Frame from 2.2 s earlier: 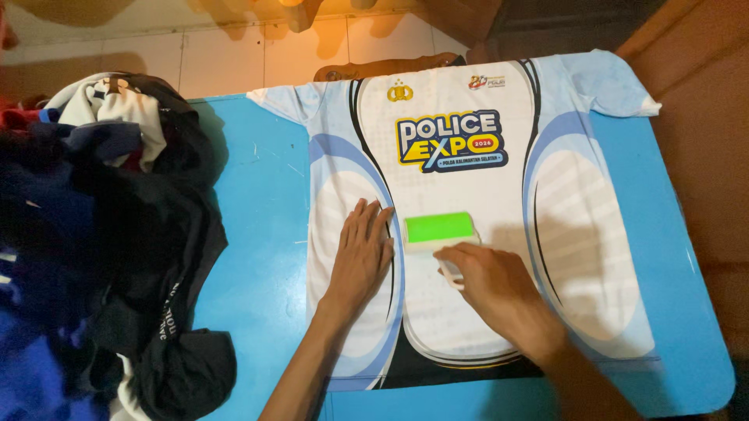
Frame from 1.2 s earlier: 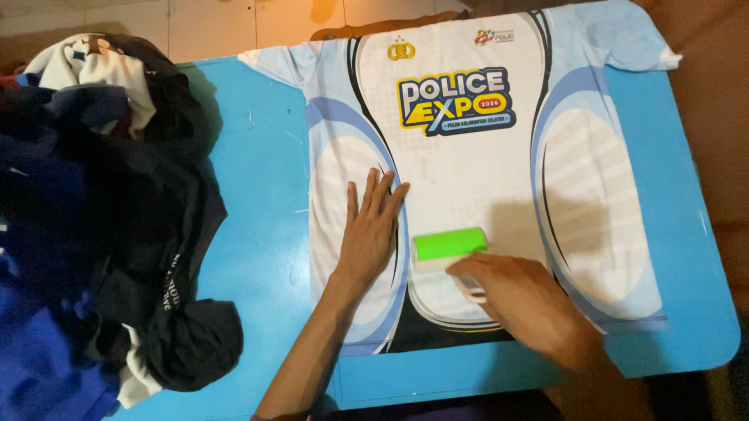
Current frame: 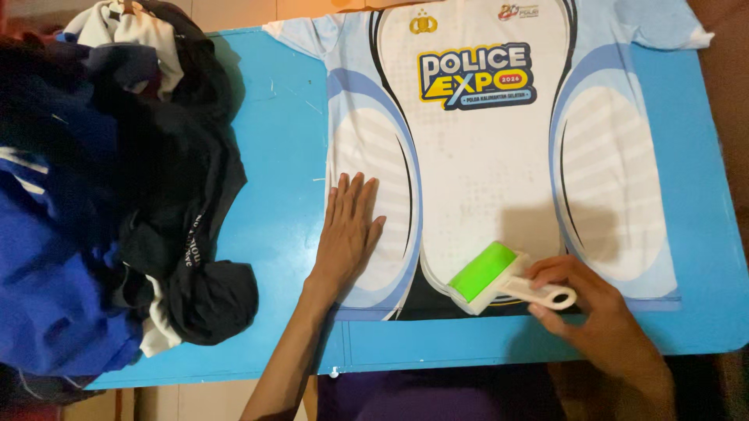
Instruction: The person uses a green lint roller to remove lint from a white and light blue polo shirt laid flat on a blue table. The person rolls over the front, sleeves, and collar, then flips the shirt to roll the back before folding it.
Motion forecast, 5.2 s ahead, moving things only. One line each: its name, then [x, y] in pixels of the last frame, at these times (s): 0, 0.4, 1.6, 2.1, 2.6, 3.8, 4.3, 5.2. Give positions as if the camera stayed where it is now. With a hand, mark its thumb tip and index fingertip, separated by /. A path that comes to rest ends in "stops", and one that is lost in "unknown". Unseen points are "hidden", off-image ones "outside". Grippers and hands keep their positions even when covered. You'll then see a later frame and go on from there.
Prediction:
green lint roller with white handle: [499, 281] [506, 283] [383, 291] [402, 286] [426, 280] [531, 134] [522, 139] [550, 119]
white and light blue polo shirt: [489, 154] [489, 154] [489, 154] [489, 154] [489, 154] [489, 154] [484, 144] [508, 129]
left hand: [384, 218]/[373, 179] [337, 232]/[330, 201] [341, 300]/[332, 251] [319, 251]/[328, 228] [330, 225]/[344, 198] [431, 131]/[432, 93] [398, 86]/[385, 48] [371, 154]/[367, 115]
right hand: [532, 311]/[537, 289] [551, 288]/[543, 283] [423, 295]/[420, 291] [439, 292]/[437, 286] [465, 276]/[463, 276] [533, 196]/[529, 177] [587, 89]/[604, 57] [543, 158]/[558, 142]

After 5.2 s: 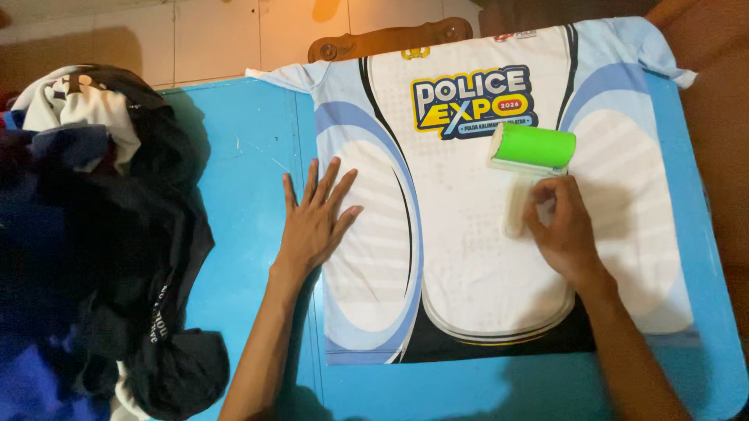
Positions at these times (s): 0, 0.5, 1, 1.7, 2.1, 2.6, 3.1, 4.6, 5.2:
green lint roller with white handle: [529, 164] [523, 183] [525, 200] [443, 258] [446, 319] [444, 290] [437, 242] [357, 280] [408, 330]
left hand: [357, 208]/[350, 170] [373, 236]/[372, 201] [393, 262]/[392, 224] [379, 263]/[392, 235] [389, 261]/[395, 227] [384, 255]/[384, 218] [381, 253]/[376, 214] [299, 223]/[318, 206] [327, 239]/[326, 212]
right hand: [527, 203]/[540, 187] [533, 228]/[536, 209] [535, 242]/[547, 233] [471, 318]/[445, 290] [466, 365]/[442, 338] [482, 339]/[442, 310] [477, 298]/[437, 270] [391, 312]/[393, 302] [444, 389]/[411, 350]

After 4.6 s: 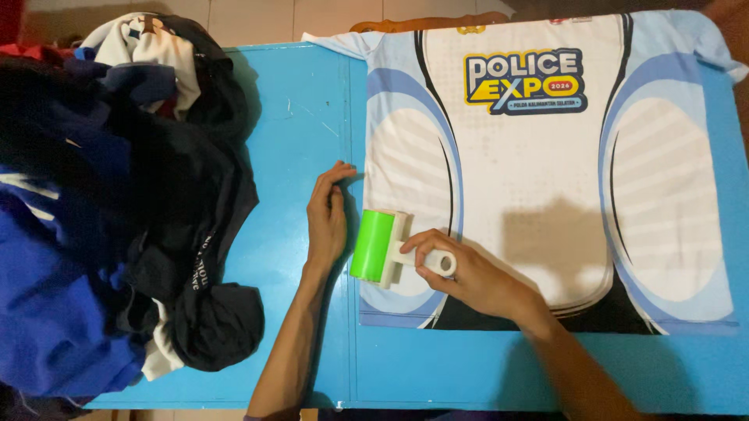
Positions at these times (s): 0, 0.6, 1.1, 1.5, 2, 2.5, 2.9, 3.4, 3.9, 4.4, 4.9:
green lint roller with white handle: [390, 249] [436, 302] [404, 220] [403, 250] [400, 246] [392, 226] [393, 284] [390, 307] [387, 201] [396, 217] [389, 164]
left hand: [336, 191]/[356, 176] [363, 208]/[364, 181] [343, 208]/[358, 181] [345, 205]/[359, 178] [344, 206]/[357, 178] [343, 206]/[358, 179] [345, 203]/[357, 179] [346, 204]/[357, 180] [342, 202]/[351, 176] [357, 203]/[350, 173] [369, 211]/[347, 166]
right hand: [425, 279]/[427, 269] [471, 357]/[441, 317] [435, 277]/[402, 248] [424, 297]/[395, 275] [418, 288]/[391, 270] [414, 268]/[388, 250] [415, 311]/[389, 299] [410, 335]/[391, 323] [413, 249]/[381, 230] [423, 260]/[393, 243] [413, 212]/[383, 188]

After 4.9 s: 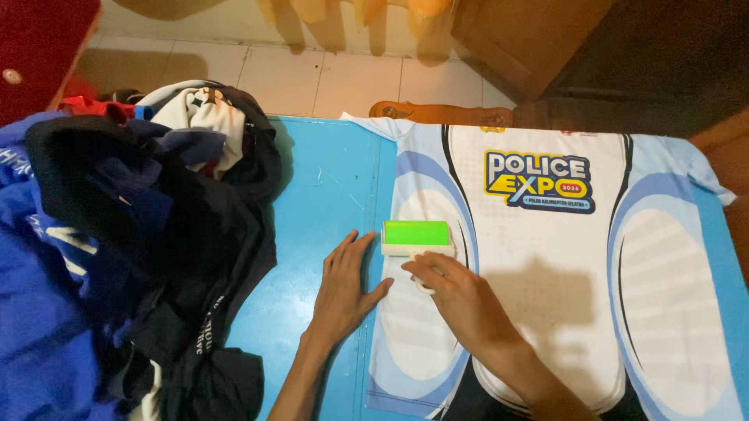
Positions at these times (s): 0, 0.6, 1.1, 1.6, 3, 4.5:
green lint roller with white handle: [417, 243] [421, 195] [423, 205] [420, 318] [425, 272] [443, 332]
left hand: [389, 284]/[374, 237] [387, 286]/[384, 243] [370, 267]/[378, 250] [381, 274]/[384, 249] [363, 273]/[380, 246] [381, 272]/[389, 248]
right hand: [434, 293]/[409, 266] [437, 247]/[411, 220] [438, 255]/[416, 231] [442, 361]/[413, 338] [437, 322]/[413, 297] [467, 364]/[434, 343]

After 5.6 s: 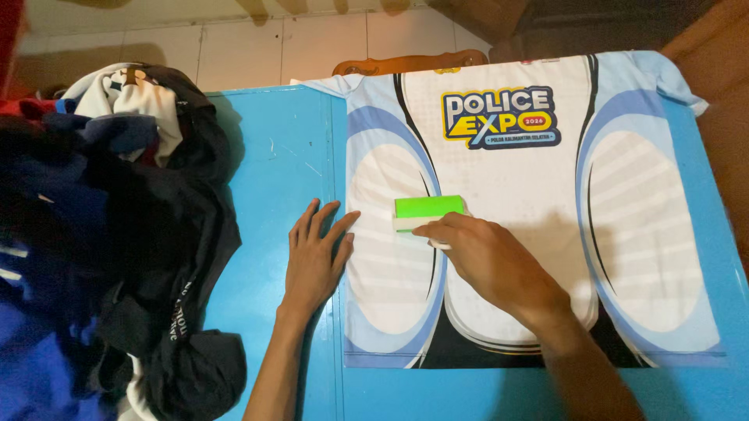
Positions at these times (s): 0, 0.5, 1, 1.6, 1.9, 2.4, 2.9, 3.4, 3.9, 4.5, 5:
green lint roller with white handle: [428, 216] [428, 207] [428, 238] [427, 244] [421, 194] [419, 192] [408, 250] [401, 227] [405, 263] [405, 263] [542, 170]
left hand: [350, 240]/[355, 214] [350, 239]/[354, 213] [349, 240]/[354, 214] [349, 239]/[354, 215] [348, 240]/[354, 214] [349, 239]/[354, 214] [350, 239]/[350, 211] [342, 235]/[345, 208] [341, 236]/[346, 208] [342, 235]/[346, 207] [345, 237]/[336, 208]
right hand: [443, 251]/[420, 234] [443, 242]/[423, 224] [443, 263]/[420, 250] [444, 274]/[418, 258] [438, 238]/[410, 216] [436, 244]/[410, 221] [434, 287]/[404, 272] [426, 272]/[396, 255] [428, 295]/[399, 282] [433, 293]/[404, 278] [548, 223]/[532, 200]

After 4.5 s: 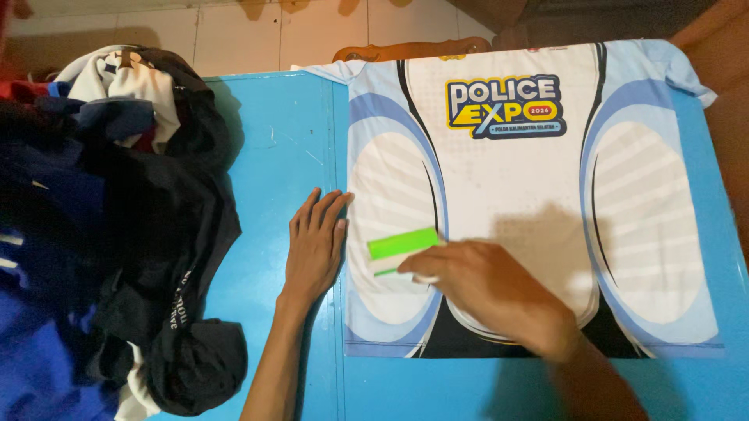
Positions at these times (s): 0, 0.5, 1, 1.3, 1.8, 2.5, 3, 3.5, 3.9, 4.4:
green lint roller with white handle: [405, 254] [546, 162] [562, 179] [559, 196] [570, 218] [446, 254] [431, 150] [431, 110] [424, 136] [399, 151]
white and light blue polo shirt: [514, 188] [514, 188] [517, 194] [512, 204] stops
left hand: [342, 224]/[346, 196] [344, 226]/[336, 196] [396, 244]/[394, 205] [396, 266]/[394, 227] [407, 304]/[401, 260] [370, 194]/[371, 167] [373, 183]/[369, 154] [371, 180]/[364, 153] [367, 182]/[360, 151] [366, 182]/[355, 150]
right hand: [432, 284]/[403, 268] [550, 216]/[534, 192] [545, 233]/[547, 209] [548, 251]/[549, 226] [573, 280]/[566, 248] [487, 295]/[446, 274] [450, 166]/[436, 155] [451, 145]/[422, 125] [431, 170]/[416, 153] [406, 177]/[391, 162]

